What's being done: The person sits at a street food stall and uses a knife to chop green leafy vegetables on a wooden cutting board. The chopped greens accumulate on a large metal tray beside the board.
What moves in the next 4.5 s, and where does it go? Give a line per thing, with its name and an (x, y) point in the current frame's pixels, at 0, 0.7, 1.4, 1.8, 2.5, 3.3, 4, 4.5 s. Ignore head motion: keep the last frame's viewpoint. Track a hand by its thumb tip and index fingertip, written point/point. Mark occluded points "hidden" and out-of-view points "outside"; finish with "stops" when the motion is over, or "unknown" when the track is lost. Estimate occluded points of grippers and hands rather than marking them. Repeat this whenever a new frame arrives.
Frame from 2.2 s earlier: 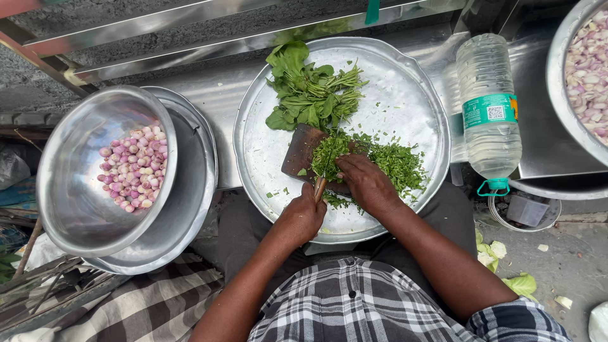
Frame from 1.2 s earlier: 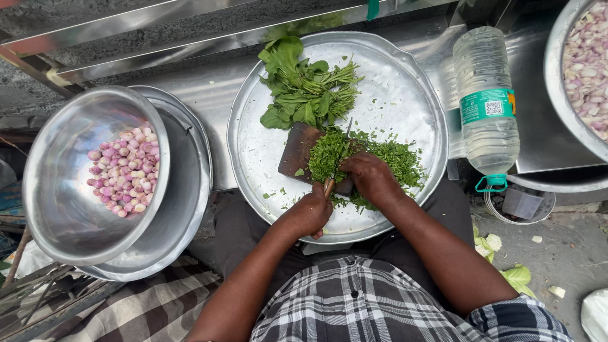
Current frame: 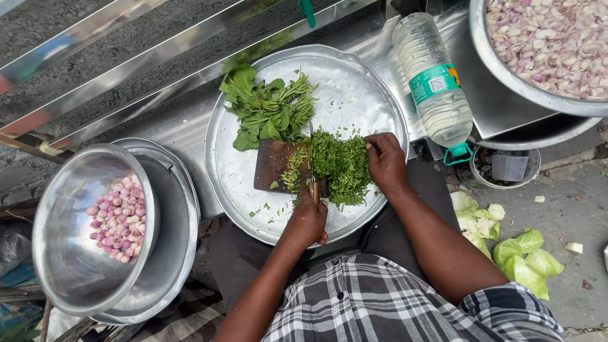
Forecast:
wooden-handled knife: (313, 171) (310, 180) (281, 183) (285, 183) (291, 174) (308, 180) (301, 189) (278, 195)
bunch of leafy greens with stems: (266, 98) (266, 98) (266, 98) (260, 96) (323, 79) (411, 100) (386, 154) (333, 171)
left hand: (326, 203)/(313, 200) (318, 215)/(305, 208) (290, 215)/(280, 212) (290, 214)/(284, 212) (295, 207)/(287, 207) (314, 214)/(307, 212) (307, 222)/(300, 222) (289, 227)/(283, 223)
right hand: (371, 146)/(366, 140) (367, 142)/(365, 136) (288, 114)/(285, 103) (262, 104)/(267, 92) (329, 71)/(335, 53) (430, 86)/(434, 81) (382, 142)/(375, 120) (282, 158)/(295, 146)

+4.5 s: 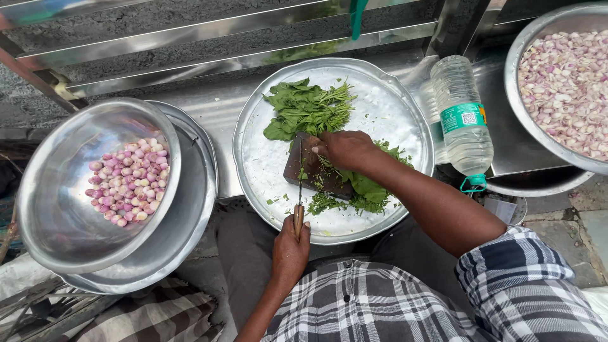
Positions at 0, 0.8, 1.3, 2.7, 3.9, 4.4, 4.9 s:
wooden-handled knife: (300, 190) (313, 182) (338, 178) (412, 173) (352, 163) (367, 148) (388, 136)
bunch of leafy greens with stems: (359, 178) (356, 174) (375, 188) (359, 189) (358, 188) (354, 188) (345, 183)
left hand: (307, 224)/(299, 220) (309, 220)/(301, 219) (319, 218)/(312, 216) (362, 217)/(348, 208) (320, 204)/(306, 201) (325, 185)/(319, 174) (353, 177)/(348, 172)
right hand: (316, 154)/(328, 146) (351, 182)/(363, 154) (380, 165)/(378, 154) (377, 167)/(359, 163) (377, 167)/(360, 166) (350, 177)/(354, 164) (345, 187)/(354, 164)

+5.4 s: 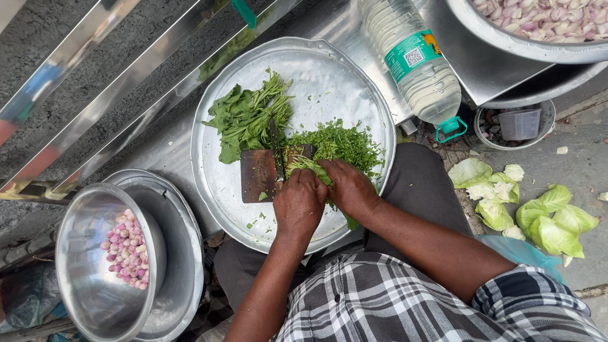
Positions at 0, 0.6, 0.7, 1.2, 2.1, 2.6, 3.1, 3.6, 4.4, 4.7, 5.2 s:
bunch of leafy greens with stems: (321, 175) (321, 177) (321, 176) (334, 177) (355, 165) (373, 143) (368, 146) (358, 154) (342, 181) (343, 175) (336, 188)
left hand: (320, 182)/(312, 182) (295, 181)/(291, 179) (297, 179)/(289, 177) (293, 174)/(291, 167) (287, 202)/(286, 197) (321, 242)/(312, 225) (342, 225)/(319, 205) (329, 220)/(330, 213) (328, 174)/(321, 172) (329, 193)/(331, 175) (305, 178)/(301, 174)
right hand: (326, 188)/(320, 160) (324, 188)/(322, 161) (326, 186)/(323, 160) (324, 179)/(331, 158) (347, 151)/(346, 141) (369, 127)/(370, 119) (363, 131)/(363, 122) (355, 141)/(351, 136) (335, 160)/(330, 166) (335, 163)/(330, 159) (324, 175)/(316, 171)

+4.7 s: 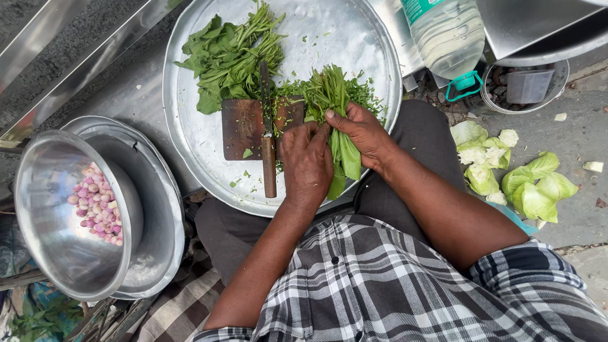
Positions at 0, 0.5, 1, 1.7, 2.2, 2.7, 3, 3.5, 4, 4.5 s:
bunch of leafy greens with stems: (338, 128) (330, 142) (331, 143) (340, 132) (337, 129) (334, 129) (337, 129) (346, 122) (345, 109) (337, 126)
left hand: (323, 147)/(326, 127) (298, 129)/(293, 124) (300, 133)/(295, 126) (274, 141)/(273, 136) (274, 142)/(275, 138) (314, 140)/(301, 125) (317, 143)/(306, 129) (290, 130)/(283, 121) (403, 158)/(410, 142) (314, 123)/(307, 114)
right hand: (331, 114)/(325, 110) (318, 127)/(309, 123) (318, 134)/(309, 126) (328, 121)/(319, 115) (327, 117)/(320, 112) (323, 122)/(320, 104) (323, 125)/(323, 101) (332, 115)/(333, 97) (332, 117)/(336, 102) (320, 131)/(319, 100)

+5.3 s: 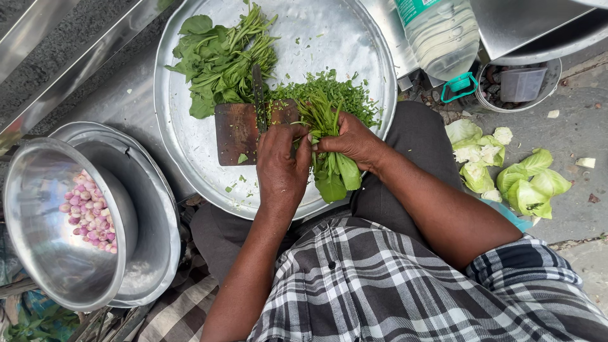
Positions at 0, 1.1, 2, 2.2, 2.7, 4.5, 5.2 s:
bunch of leafy greens with stems: (329, 147) (332, 147) (331, 158) (332, 158) (334, 150) (352, 140) (342, 134)
left hand: (306, 140)/(300, 130) (309, 150)/(304, 145) (299, 144)/(294, 139) (280, 141)/(277, 135) (450, 198)/(462, 153) (515, 294)/(556, 280) (278, 170)/(257, 157)
right hand: (316, 145)/(308, 124) (319, 148)/(309, 128) (319, 158)/(309, 135) (317, 156)/(308, 130) (323, 147)/(314, 127) (339, 126)/(336, 124) (326, 126)/(322, 113)

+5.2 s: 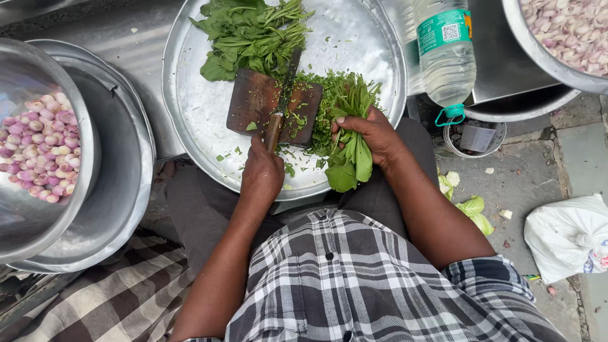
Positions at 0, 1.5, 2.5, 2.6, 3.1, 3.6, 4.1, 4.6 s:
wooden-handled knife: (281, 105) (211, 111) (248, 124) (255, 122) (273, 117) (280, 129) (273, 124) (282, 126)
bunch of leafy greens with stems: (351, 133) (314, 123) (314, 120) (315, 118) (326, 117) (335, 115) (333, 119) (335, 120)
left hand: (276, 155)/(258, 137) (236, 156)/(222, 148) (260, 155)/(265, 160) (266, 155)/(270, 160) (279, 153)/(277, 156) (282, 168)/(267, 158) (277, 163)/(265, 158) (281, 170)/(271, 166)
right hand: (340, 122)/(337, 110) (288, 130)/(278, 111) (290, 120)/(285, 110) (290, 121)/(286, 110) (294, 120)/(290, 113) stops

